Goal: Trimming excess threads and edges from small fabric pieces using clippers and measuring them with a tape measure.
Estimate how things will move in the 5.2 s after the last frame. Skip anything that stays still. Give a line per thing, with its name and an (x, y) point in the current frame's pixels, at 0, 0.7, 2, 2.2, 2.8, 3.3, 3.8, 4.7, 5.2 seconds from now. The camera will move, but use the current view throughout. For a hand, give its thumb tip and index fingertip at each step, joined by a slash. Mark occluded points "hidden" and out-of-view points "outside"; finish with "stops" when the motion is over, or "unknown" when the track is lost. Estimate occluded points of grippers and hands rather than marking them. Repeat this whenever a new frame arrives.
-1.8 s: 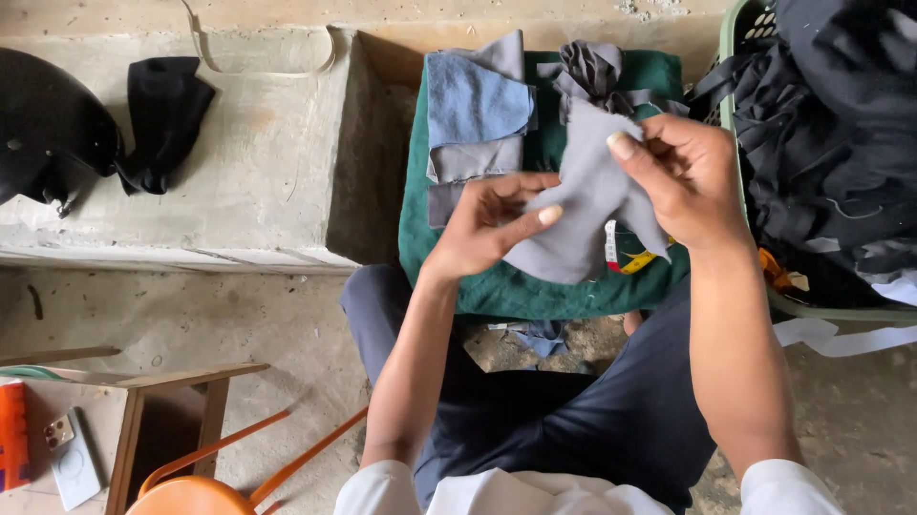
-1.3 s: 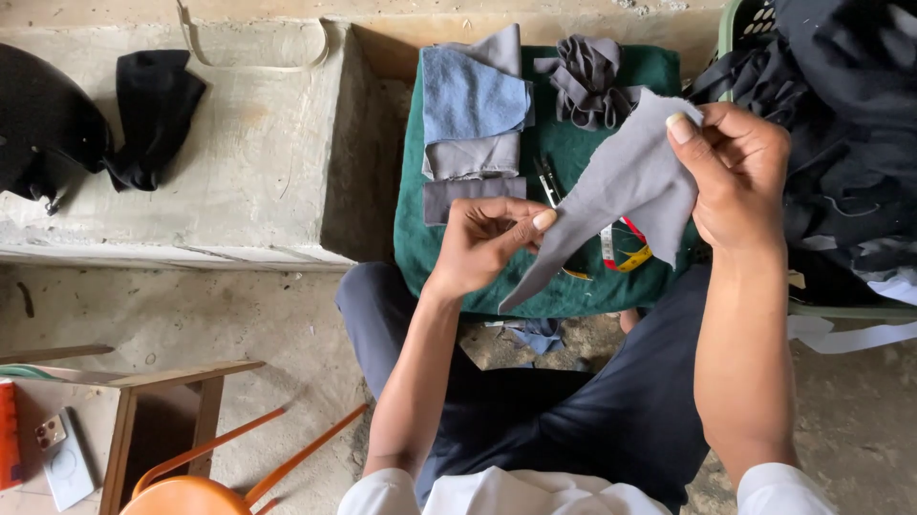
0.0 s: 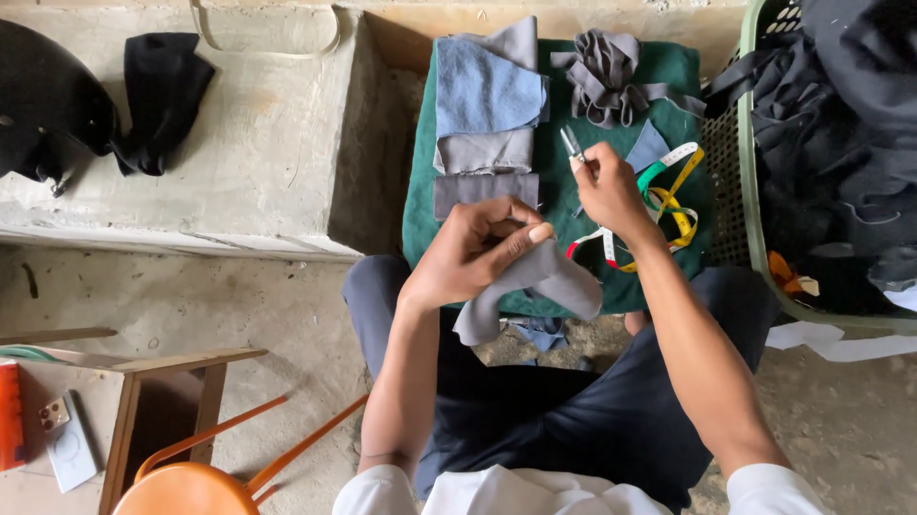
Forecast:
gray fabric scrap: (533, 279) (535, 284) (574, 275) (543, 259) (543, 292) (556, 303) (539, 281) (486, 222) (469, 203)
metal thread clippers: (576, 152) (615, 245) (749, 251) (799, 276) (651, 328) (631, 289) (684, 270) (603, 371) (575, 343)
left hand: (542, 232)/(547, 236) (555, 235)/(562, 220) (575, 269)/(562, 209) (554, 255)/(542, 199) (546, 256)/(562, 231) (548, 255)/(566, 242) (535, 232)/(547, 219) (471, 174)/(479, 162) (417, 149)/(423, 143)
right hand: (575, 165)/(583, 161) (572, 264)/(576, 245) (695, 216)/(688, 225) (742, 242)/(738, 254) (595, 342)/(596, 313) (579, 282)/(581, 283) (622, 259)/(621, 255) (604, 371)/(597, 363) (570, 357)/(568, 331)

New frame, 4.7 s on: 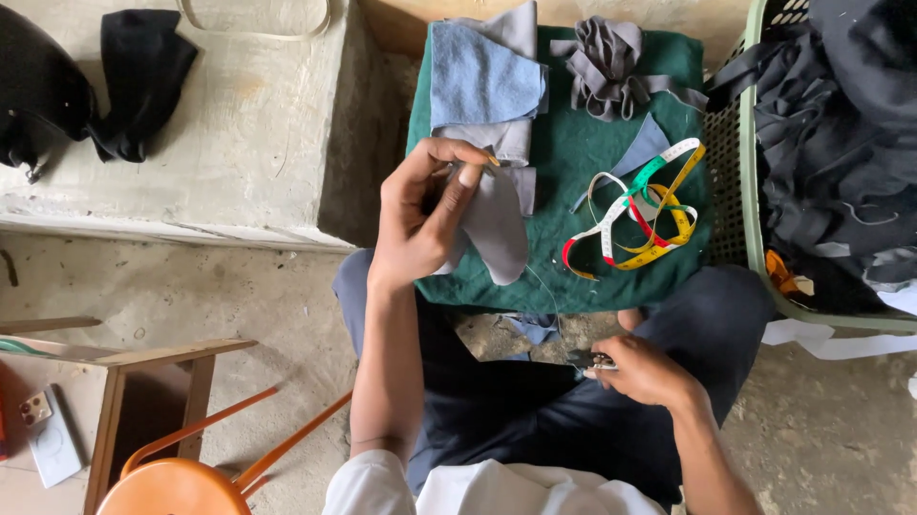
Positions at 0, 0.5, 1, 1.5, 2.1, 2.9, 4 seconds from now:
gray fabric scrap: (487, 222) (470, 202) (469, 211) (468, 217) (470, 219) (475, 224) (540, 239)
metal thread clippers: (599, 368) (572, 340) (569, 301) (575, 297) (553, 282) (569, 374) (655, 223)
left hand: (472, 171)/(481, 158) (415, 143)/(421, 137) (415, 154)/(421, 148) (419, 162)/(424, 154) (421, 166)/(426, 159) (434, 168)/(439, 161) (511, 215)/(511, 192)
right hand: (600, 368)/(592, 359) (566, 354)/(565, 328) (574, 312)/(567, 297) (559, 318)/(559, 278) (540, 289)/(544, 285) (583, 380)/(580, 367) (580, 221)/(577, 212)

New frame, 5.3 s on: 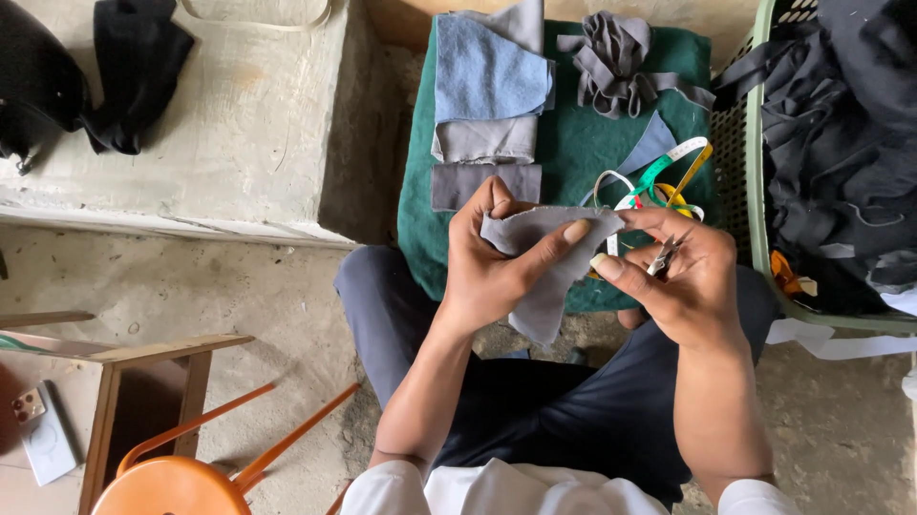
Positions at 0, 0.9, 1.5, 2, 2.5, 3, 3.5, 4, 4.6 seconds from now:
gray fabric scrap: (549, 265) (502, 218) (535, 263) (572, 310) (579, 310) (590, 303) (597, 299) (590, 311) (602, 337)
metal thread clippers: (662, 259) (641, 274) (631, 258) (662, 273) (680, 274) (682, 274) (685, 274) (676, 290) (687, 308)
left hand: (582, 228)/(504, 235) (432, 165)/(420, 204) (511, 237)/(477, 194) (595, 305)/(586, 268) (607, 293)/(581, 253) (597, 276)/(598, 270) (608, 281)/(610, 267) (611, 276)/(588, 264) (642, 339)/(622, 304)
right hand: (601, 260)/(609, 226) (593, 277)/(599, 272) (586, 264)/(584, 245) (586, 286)/(591, 268) (609, 261)/(614, 266) (610, 255)/(615, 263) (616, 266)/(622, 265) (666, 304)/(637, 275) (698, 309)/(673, 290)

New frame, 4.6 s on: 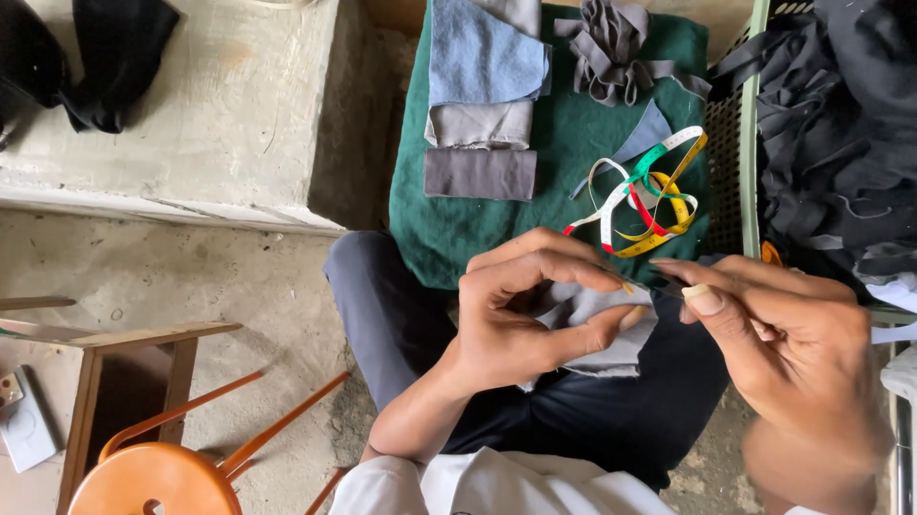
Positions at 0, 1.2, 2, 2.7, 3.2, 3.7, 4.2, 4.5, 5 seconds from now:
gray fabric scrap: (595, 318) (609, 295) (556, 283) (566, 291) (567, 299) (567, 301) (566, 307) stops
metal thread clippers: (679, 292) (731, 279) (685, 300) (654, 293) (652, 305) (658, 318) stops
left hand: (635, 320)/(615, 284) (581, 277)/(544, 286) (600, 285)/(519, 255) (615, 296)/(519, 258) (623, 315)/(522, 269) (620, 325)/(527, 276) (619, 335)/(528, 279) stops
right hand: (691, 292)/(666, 274) (666, 257)/(668, 276) (635, 283)/(629, 288) (668, 295)/(652, 277) (666, 303)/(645, 283) (677, 313)/(658, 284) (675, 322)/(657, 291) (677, 324)/(658, 293) (678, 321)/(661, 297)

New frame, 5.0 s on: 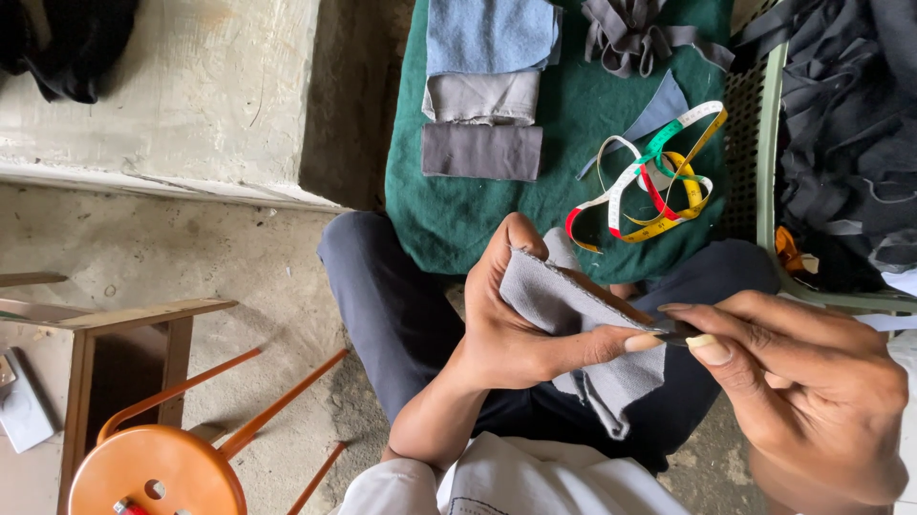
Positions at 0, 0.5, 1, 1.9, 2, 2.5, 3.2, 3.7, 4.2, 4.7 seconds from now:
gray fabric scrap: (579, 316) (578, 316) (578, 316) (585, 318) (585, 317) (593, 312) (631, 302) (646, 294) stops
metal thread clippers: (676, 333) (674, 332) (673, 331) (672, 334) (672, 335) (681, 330) (719, 315) (725, 308) (727, 297) (716, 309)
left hand: (637, 346)/(535, 283) (636, 346)/(536, 286) (638, 348)/(539, 285) (643, 345)/(548, 288) (643, 344)/(548, 288) (656, 351)/(553, 282) (704, 340)/(585, 258) (729, 331)/(593, 244) (727, 329)/(597, 246) (723, 332)/(603, 254)
right hand: (700, 331)/(681, 303) (695, 327)/(673, 301) (697, 330)/(679, 308) (692, 334)/(675, 307) (691, 335)/(676, 308) (706, 329)/(680, 312) (747, 322)/(725, 309) (759, 311)/(743, 308) (756, 309)/(723, 282) (753, 317)/(719, 295)

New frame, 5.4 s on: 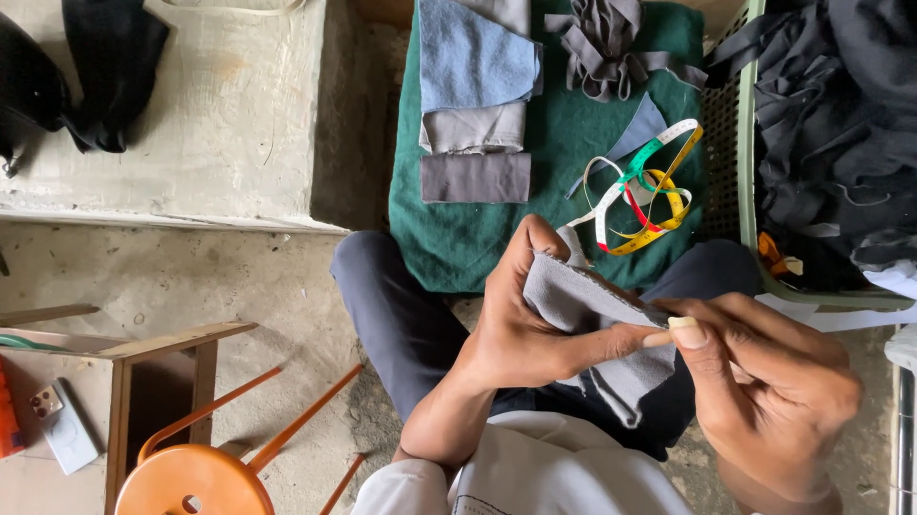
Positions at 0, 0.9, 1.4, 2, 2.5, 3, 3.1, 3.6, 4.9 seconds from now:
metal thread clippers: (662, 316) (709, 313) (664, 317) (661, 328) (663, 326) (659, 327) (659, 326) (658, 328) (660, 334)
left hand: (651, 337)/(554, 282) (625, 298)/(541, 269) (631, 333)/(555, 289) (635, 348)/(560, 298) (633, 349)/(565, 299) (640, 351)/(564, 300) (641, 351)/(563, 300) (641, 352)/(565, 301) (642, 360)/(564, 307)
right hand: (687, 313)/(668, 313) (689, 320)/(676, 289) (683, 314)/(654, 303) (686, 323)/(660, 321) (689, 319)/(664, 328) (685, 318)/(663, 335) (683, 317)/(666, 339) (686, 317)/(670, 338) (684, 329)/(661, 347)

